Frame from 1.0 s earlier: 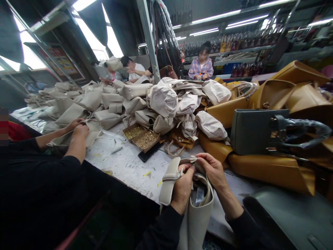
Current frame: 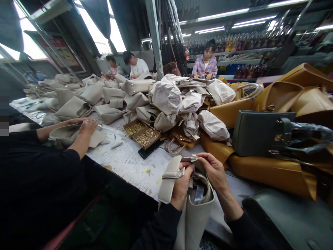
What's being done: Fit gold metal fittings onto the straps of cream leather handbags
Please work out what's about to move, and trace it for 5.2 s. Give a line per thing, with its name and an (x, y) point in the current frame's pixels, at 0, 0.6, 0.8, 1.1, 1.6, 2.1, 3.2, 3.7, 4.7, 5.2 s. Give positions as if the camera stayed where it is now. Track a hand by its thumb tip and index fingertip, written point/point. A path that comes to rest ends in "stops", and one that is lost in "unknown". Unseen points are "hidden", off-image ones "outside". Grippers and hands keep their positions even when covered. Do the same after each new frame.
cream leather handbag: (191, 205) (192, 205) (190, 203) (190, 203) (191, 204) (191, 203) (190, 202) (187, 202) (187, 201) (184, 194)
right hand: (199, 158)/(197, 157) (198, 160)/(196, 158) (198, 158)/(197, 157) (199, 159)/(197, 158) (197, 163)/(195, 161) (199, 159)/(196, 158) (196, 163)/(194, 159) (197, 165)/(194, 159) (186, 154)/(184, 152) (191, 165)/(188, 160)

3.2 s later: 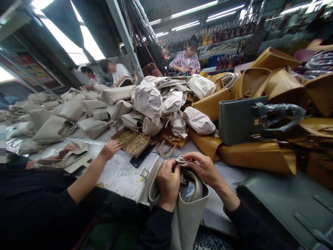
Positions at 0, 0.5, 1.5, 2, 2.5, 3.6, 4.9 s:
cream leather handbag: (184, 204) (181, 205) (179, 205) (171, 200) (171, 205) (171, 205) (173, 216)
left hand: (176, 165)/(178, 164) (178, 164)/(180, 161) (171, 180)/(169, 161) (163, 182)/(165, 161) (172, 185)/(176, 177) (175, 214)/(180, 206) (171, 194)/(173, 186)
right hand: (185, 164)/(183, 159) (188, 164)/(183, 159) (175, 156)/(172, 154) (178, 168)/(173, 163) (186, 178)/(178, 174) (191, 210)/(181, 198) (178, 190)/(174, 187)

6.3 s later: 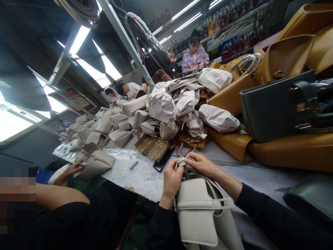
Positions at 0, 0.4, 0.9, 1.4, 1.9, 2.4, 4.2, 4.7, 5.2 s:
cream leather handbag: (203, 210) (201, 211) (202, 210) (201, 210) (202, 210) (200, 220) hidden hidden (141, 226)
left hand: (183, 164)/(183, 161) (184, 167)/(184, 163) (182, 167)/(183, 162) (181, 167)/(183, 162) (181, 166)/(183, 162) (181, 187)/(182, 182) unknown
right hand: (184, 161)/(187, 163) (183, 161)/(187, 164) (186, 167)/(181, 158) (183, 162)/(179, 163) (184, 163)/(180, 160) (189, 184)/(186, 183) (154, 157)/(154, 158) (157, 158)/(159, 155) (151, 156)/(155, 155)

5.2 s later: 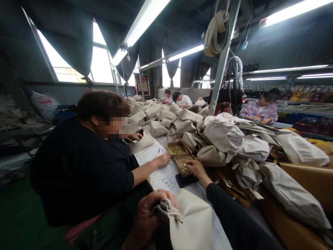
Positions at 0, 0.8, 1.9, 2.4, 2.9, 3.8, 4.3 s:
cream leather handbag: (190, 226) outside outside outside outside outside outside
small gold metal fitting: hidden (218, 213) (214, 229) hidden hidden hidden hidden
left hand: (171, 214)/(168, 211) (205, 219)/(200, 220) (208, 232)/(196, 229) (209, 227)/(199, 222) (212, 233)/(202, 224) (207, 227)/(196, 218) (211, 218)/(204, 211)
right hand: (183, 163)/(186, 166) (222, 212)/(217, 218) (210, 225)/(213, 236) (214, 218)/(215, 228) (212, 219)/(224, 234) (215, 221)/(209, 223) (212, 207)/(221, 221)

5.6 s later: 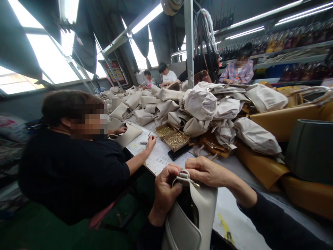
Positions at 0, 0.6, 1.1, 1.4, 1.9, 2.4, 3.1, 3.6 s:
cream leather handbag: (193, 214) (190, 215) (189, 222) (190, 225) (191, 223) (189, 217) (203, 214) (205, 213)
left hand: (185, 180)/(180, 179) (183, 180)/(179, 177) (187, 180)/(182, 177) (189, 182)/(184, 179) (189, 176)/(185, 173) (183, 165)/(181, 164) (182, 163)/(177, 160) (179, 164)/(181, 160)
right hand: (184, 174)/(194, 181) (187, 173)/(187, 177) (186, 171)/(194, 178) (186, 173)/(197, 177) (184, 169)/(196, 174) (187, 166)/(182, 162) (193, 164)/(183, 156) (209, 175)/(201, 170)

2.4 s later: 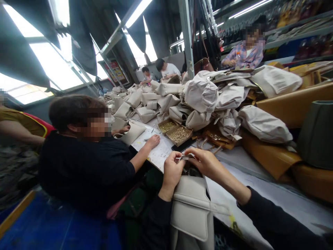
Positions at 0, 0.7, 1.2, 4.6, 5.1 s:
cream leather handbag: (193, 208) (206, 206) (208, 204) hidden hidden
left hand: (185, 159)/(183, 158) (183, 157)/(179, 155) (181, 158)/(183, 154) (200, 113)/(199, 109) (197, 109)/(198, 107)
right hand: (189, 160)/(184, 156) (195, 157)/(184, 150) (212, 168)/(203, 163) unknown

